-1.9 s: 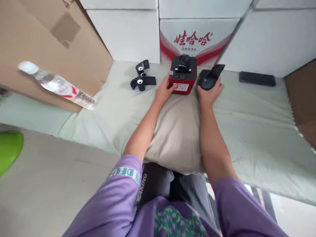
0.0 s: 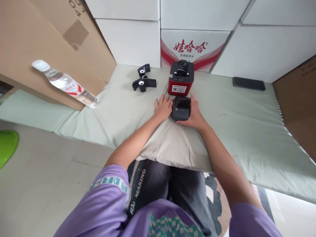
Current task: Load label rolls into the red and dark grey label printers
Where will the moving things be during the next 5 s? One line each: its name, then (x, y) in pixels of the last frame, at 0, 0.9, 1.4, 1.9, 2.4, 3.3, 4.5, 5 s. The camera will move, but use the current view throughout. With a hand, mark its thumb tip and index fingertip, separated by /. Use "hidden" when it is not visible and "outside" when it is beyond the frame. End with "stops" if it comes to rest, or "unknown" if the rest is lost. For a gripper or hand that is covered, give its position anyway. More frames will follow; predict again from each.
dark grey label printer: (181, 109) (180, 111) (179, 115) stops
black label roll with white core: hidden hidden hidden hidden (181, 109) (181, 106) (171, 91) (170, 92)
left hand: (172, 102)/(175, 100) (170, 102)/(174, 102) (168, 103)/(172, 105) (168, 103)/(173, 106) (170, 104)/(174, 107) (171, 103)/(174, 107) (169, 91)/(167, 87) (172, 97)/(171, 93)
right hand: (175, 123)/(188, 95) (175, 125)/(190, 94) (179, 119)/(185, 97) (186, 105)/(185, 100) (187, 102)/(191, 98) (185, 111)/(181, 112) (166, 89)/(168, 90) (169, 97)/(170, 94)

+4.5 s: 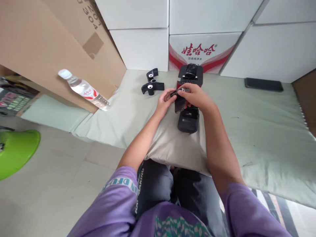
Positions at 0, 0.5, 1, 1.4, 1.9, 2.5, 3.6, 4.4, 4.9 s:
black label roll with white core: (151, 89) (151, 89) (151, 89) (151, 89) (151, 89) hidden (189, 112) stops
black label roll with white core: (179, 94) (179, 95) (169, 92) (158, 92) (157, 95) stops
left hand: (178, 94)/(176, 90) (181, 100)/(179, 96) (172, 95)/(170, 92) (160, 96)/(157, 94) (158, 101)/(154, 97) unknown
right hand: (175, 93)/(176, 93) (177, 100)/(178, 97) (175, 100)/(173, 97) (172, 97)/(172, 93) (176, 96)/(176, 91) (184, 91)/(183, 86) (199, 82)/(201, 77) (201, 82)/(203, 78) (203, 80)/(204, 77)

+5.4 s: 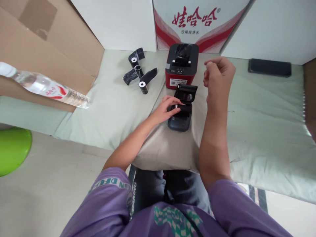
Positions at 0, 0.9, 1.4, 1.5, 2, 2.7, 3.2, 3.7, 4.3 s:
left hand: (181, 109)/(183, 104) (182, 111)/(177, 111) (182, 107)/(178, 108) (181, 107)/(179, 107) (181, 110)/(186, 107) (181, 112)/(184, 109) (179, 112)/(180, 112) (179, 113)/(182, 111) (180, 109)/(184, 106)
right hand: (208, 66)/(206, 66) (186, 86)/(188, 90) (187, 85)/(190, 90) (185, 87)/(189, 90) (185, 87)/(187, 89) (183, 88)/(186, 91) stops

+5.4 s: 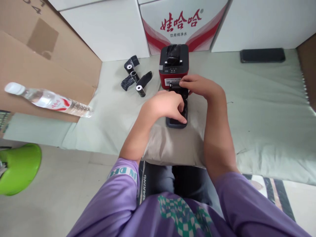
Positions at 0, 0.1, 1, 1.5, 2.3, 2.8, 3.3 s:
dark grey label printer: (177, 117) (177, 117) (177, 115) (177, 113) (177, 114) (186, 107) (209, 82)
left hand: (186, 120)/(180, 114) (184, 123)/(180, 114) (181, 107)/(174, 110) (173, 111)/(175, 100) (160, 86)/(165, 88) (161, 84)/(161, 90) (138, 80)/(137, 87)
right hand: (177, 85)/(178, 89) (177, 86)/(178, 89) (177, 96)/(180, 98) (178, 107)/(177, 101) (186, 113)/(188, 102) (177, 113)/(194, 100) (198, 92)/(226, 76)

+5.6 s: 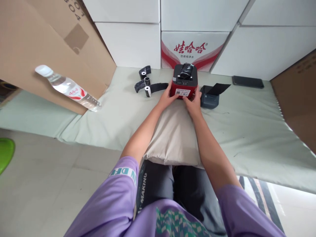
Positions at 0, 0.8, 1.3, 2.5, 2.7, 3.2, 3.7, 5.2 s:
red label printer: (184, 83) (188, 99) (186, 100) (187, 100) (186, 100) (186, 101) stops
left hand: (181, 94)/(174, 78) (178, 109)/(175, 96) (175, 100)/(177, 90) (175, 98)/(177, 87) (175, 99)/(177, 87) (175, 99)/(176, 86) (175, 98)/(176, 86) (182, 98)/(185, 98)
right hand: (182, 96)/(193, 83) (181, 113)/(200, 94) (180, 114)/(197, 99) (186, 110)/(200, 94) (186, 110)/(200, 94) (186, 110)/(198, 94) (186, 109)/(196, 95) (186, 109)/(194, 97)

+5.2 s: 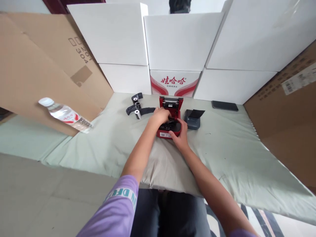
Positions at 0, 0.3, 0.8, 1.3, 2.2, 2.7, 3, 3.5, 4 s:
black label roll with white core: (171, 121) (169, 120) (145, 92) (144, 99) (144, 106) (142, 106) (142, 106) (142, 106) hidden
thin black label roll: (138, 106) (138, 106) (138, 106) (138, 106) (138, 106) (138, 106) (137, 104) (131, 98) (174, 111)
left hand: (167, 120)/(170, 120) (168, 120)/(170, 120) (155, 96)/(146, 95) unknown

